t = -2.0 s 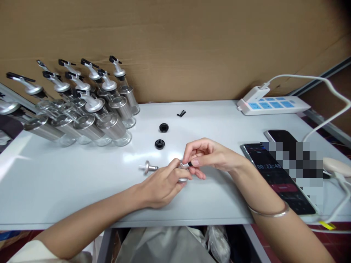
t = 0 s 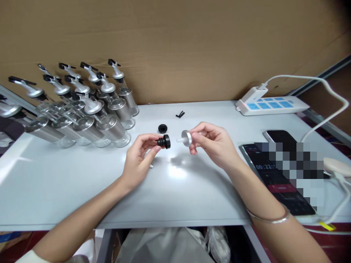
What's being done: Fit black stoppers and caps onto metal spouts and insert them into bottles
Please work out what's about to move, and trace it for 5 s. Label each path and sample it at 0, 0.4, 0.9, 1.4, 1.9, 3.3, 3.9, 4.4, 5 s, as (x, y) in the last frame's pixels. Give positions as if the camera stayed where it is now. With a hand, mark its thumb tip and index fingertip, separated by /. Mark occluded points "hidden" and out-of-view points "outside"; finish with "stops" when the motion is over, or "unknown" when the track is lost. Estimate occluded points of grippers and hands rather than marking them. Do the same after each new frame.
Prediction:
silver metal pour spout: (187, 138) (180, 144) (177, 149) (175, 154) (172, 157) (172, 151) (170, 154) (168, 157) (167, 156)
black ribbed stopper: (164, 142) (168, 148) (167, 151) (169, 155) (168, 158) (172, 155) (170, 158) (168, 162) (167, 161)
left hand: (159, 147)/(157, 141) (161, 152)/(165, 145) (165, 156)/(167, 148) (165, 158)/(169, 154) (166, 161)/(171, 158) (172, 160)/(169, 150) (171, 165)/(166, 157) (169, 171)/(162, 160) (168, 169)/(162, 159)
right hand: (190, 134)/(190, 138) (183, 140)/(185, 143) (179, 150)/(183, 149) (177, 153)/(180, 153) (173, 157)/(179, 159) (173, 160)/(173, 151) (173, 166)/(172, 158) (174, 169)/(171, 165) (169, 167)/(169, 162)

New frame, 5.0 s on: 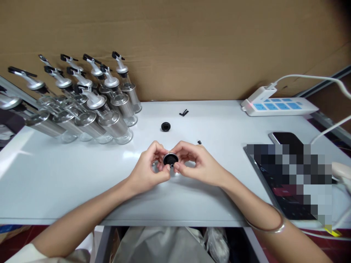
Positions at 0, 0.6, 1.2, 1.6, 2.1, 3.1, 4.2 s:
silver metal pour spout: (171, 155) (171, 153) (175, 150) (179, 153) (180, 155) (183, 159) (179, 154)
black ribbed stopper: (171, 160) (172, 160) (175, 159) (178, 162) (179, 165) (180, 168) (177, 162)
black plastic lever: (185, 113) (185, 113) (185, 113) (185, 113) (185, 113) (194, 125) (189, 141)
small black spout cap: hidden hidden (171, 137) (177, 140) (175, 143) (179, 146) (178, 142)
left hand: (171, 168)/(165, 158) (168, 165)/(172, 156) (171, 160)/(179, 151) (176, 165)/(182, 152) (177, 168)/(182, 157) (177, 170)/(185, 161) (175, 164)/(182, 155)
right hand: (173, 167)/(172, 161) (178, 168)/(180, 159) (182, 159)/(182, 156) (178, 160)/(186, 156) (190, 128)/(188, 130) (194, 126)/(187, 127) (182, 141)/(186, 139)

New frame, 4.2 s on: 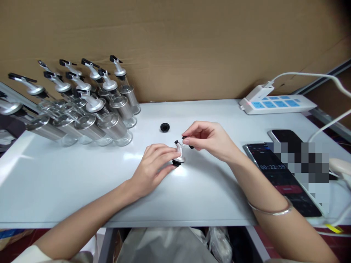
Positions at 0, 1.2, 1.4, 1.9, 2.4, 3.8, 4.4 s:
silver metal pour spout: (179, 154) (181, 159) (180, 159) (173, 151) (173, 151) (177, 153) (179, 145)
black ribbed stopper: (177, 163) (179, 168) (178, 168) (172, 161) (173, 162) (174, 163) (177, 155)
black plastic lever: (187, 141) (185, 145) (184, 145) (177, 139) (176, 140) (178, 143) (182, 133)
small black spout cap: (177, 142) (178, 145) (177, 144) (170, 137) (169, 138) (174, 141) (178, 132)
left hand: (175, 165)/(181, 156) (175, 168)/(180, 160) (175, 168)/(179, 160) (171, 163)/(172, 152) (172, 164)/(171, 153) (170, 162)/(175, 156) (159, 155)/(152, 135)
right hand: (180, 141)/(185, 139) (179, 145)/(180, 145) (179, 145)/(179, 145) (175, 159)/(169, 136) (175, 163)/(168, 137) (174, 167)/(178, 160) (177, 154)/(176, 145)

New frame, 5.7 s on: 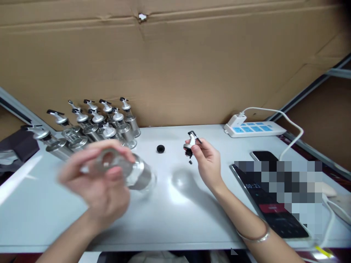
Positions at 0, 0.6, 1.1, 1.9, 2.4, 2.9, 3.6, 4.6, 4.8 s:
silver metal pour spout: (190, 142) (192, 146) (181, 155) (180, 164) (180, 166) (181, 167) (64, 111) (86, 132) (86, 133)
black ribbed stopper: (189, 153) (187, 151) (180, 166) hidden hidden hidden hidden hidden hidden
black plastic lever: (195, 137) (200, 137) (185, 144) (184, 154) (185, 158) (186, 160) (53, 89) (84, 126) (84, 127)
small black spout cap: (190, 133) (197, 134) (179, 141) (179, 154) (177, 159) (178, 160) (33, 89) (77, 127) (76, 127)
glass bottle with steel sleeve: (132, 172) (176, 177) (177, 179) (176, 182) (176, 181) (178, 181) (85, 151) (99, 151) (102, 151)
left hand: (140, 160)/(126, 153) (182, 174)/(176, 161) (192, 172)/(192, 166) (192, 176)/(191, 171) (192, 177)/(187, 173) (194, 178)/(189, 173) (92, 125)/(92, 121) (97, 135)/(91, 127) (90, 122)/(79, 108)
right hand: (192, 145)/(187, 145) (190, 152)/(190, 146) (188, 157)/(173, 156) (184, 167)/(176, 161) (183, 169)/(177, 166) (188, 172)/(177, 162) (200, 155)/(193, 146) (190, 153)/(188, 148) (192, 152)/(189, 148)

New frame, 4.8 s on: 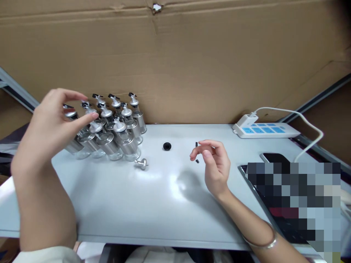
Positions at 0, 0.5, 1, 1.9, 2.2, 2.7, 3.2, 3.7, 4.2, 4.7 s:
silver metal pour spout: (142, 164) hidden hidden (177, 169) stops
small black spout cap: (197, 161) (197, 161) (197, 161) (197, 161) (197, 161) (197, 161) (197, 159) (183, 154) (181, 156) (180, 157)
left hand: (100, 116)/(90, 101) (137, 165)/(147, 168) (179, 168)/(187, 172) (179, 181)/(181, 171) (179, 181)/(181, 171) (178, 178)/(181, 172) stops
right hand: (204, 150)/(200, 146) (203, 150)/(199, 147) (181, 152)/(177, 156) (177, 161)/(178, 163) (178, 158)/(176, 158) (202, 154)/(200, 154) (198, 159)/(195, 162) (182, 156)/(179, 154) (181, 159)/(180, 156) (182, 160)/(180, 159)

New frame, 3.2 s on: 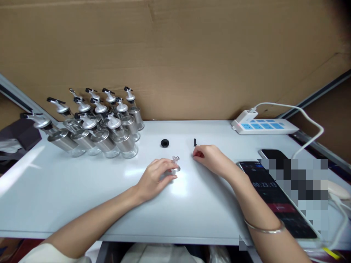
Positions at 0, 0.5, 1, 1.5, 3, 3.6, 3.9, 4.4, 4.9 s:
silver metal pour spout: (175, 164) (175, 164) (175, 164) (174, 163) (176, 164) (182, 157) (185, 155) (187, 159) (179, 157)
black ribbed stopper: (165, 143) (165, 143) (165, 143) (165, 143) (165, 143) (165, 144) (164, 147) (163, 158) (168, 158)
small black spout cap: (195, 156) (179, 152) (177, 155) (176, 156) hidden hidden hidden hidden (188, 156)
left hand: (176, 176)/(179, 169) (176, 175)/(178, 167) (175, 175)/(178, 168) (175, 174)/(178, 167) (176, 176)/(181, 169) (162, 151)/(167, 137) (162, 151)/(167, 145) (164, 161)/(163, 152) (171, 166)/(169, 155)
right hand: (196, 156)/(193, 158) (180, 153)/(177, 151) (179, 156)/(177, 153) (179, 157)/(178, 156) (179, 160)/(175, 160) (185, 154)/(179, 150) (190, 153)/(188, 152) (193, 155)/(187, 158) (184, 155)/(180, 156)

